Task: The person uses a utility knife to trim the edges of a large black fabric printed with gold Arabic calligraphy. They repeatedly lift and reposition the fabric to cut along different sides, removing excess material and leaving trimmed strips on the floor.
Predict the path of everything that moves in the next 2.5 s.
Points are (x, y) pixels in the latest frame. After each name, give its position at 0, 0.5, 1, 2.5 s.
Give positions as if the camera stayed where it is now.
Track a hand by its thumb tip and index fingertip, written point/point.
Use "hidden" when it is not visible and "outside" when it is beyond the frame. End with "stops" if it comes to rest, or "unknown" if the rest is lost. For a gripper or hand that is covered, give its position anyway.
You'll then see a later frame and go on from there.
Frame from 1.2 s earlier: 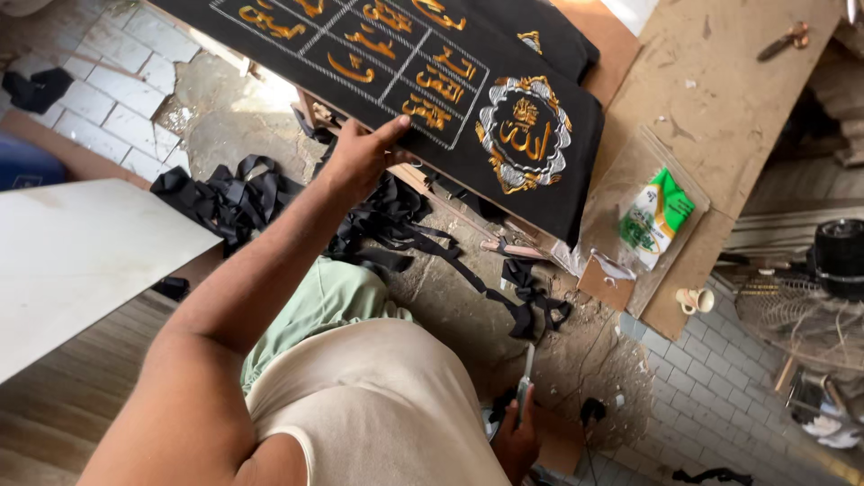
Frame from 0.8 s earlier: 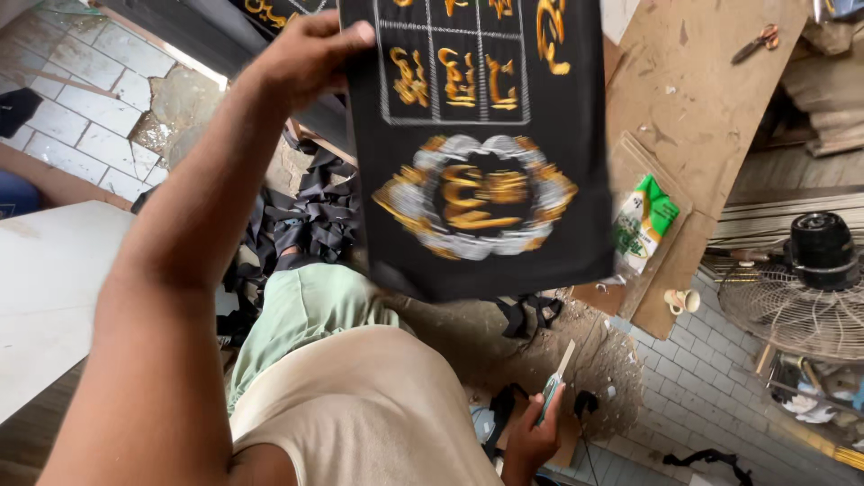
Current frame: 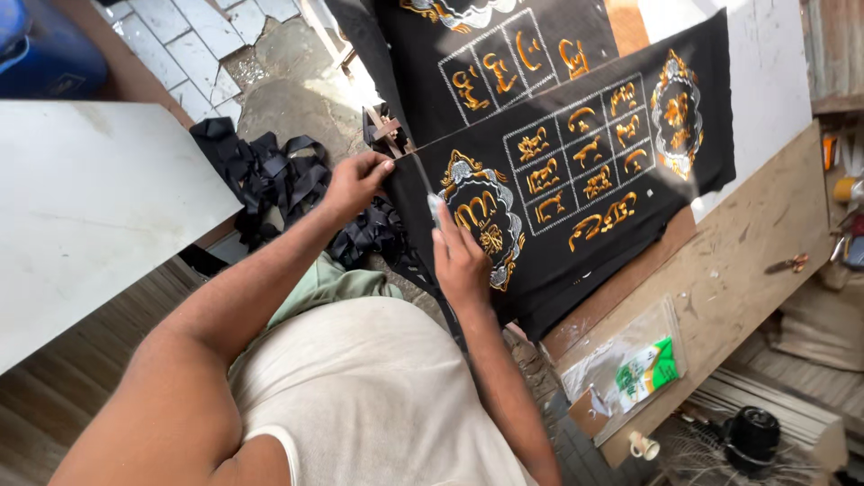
black fabric panel with gold calligraphy: (581, 169) (570, 167) (577, 180) (457, 138)
utility knife: (433, 200) (399, 181) (457, 308) (518, 226)
black fabric strip: hidden hidden (406, 250) (197, 134)
left hand: (398, 157)/(399, 162) (387, 159)/(384, 159) (365, 174)/(360, 175) outside
right hand: (435, 231)/(440, 201) (407, 206)/(397, 171) (468, 330)/(457, 303) (505, 243)/(528, 228)

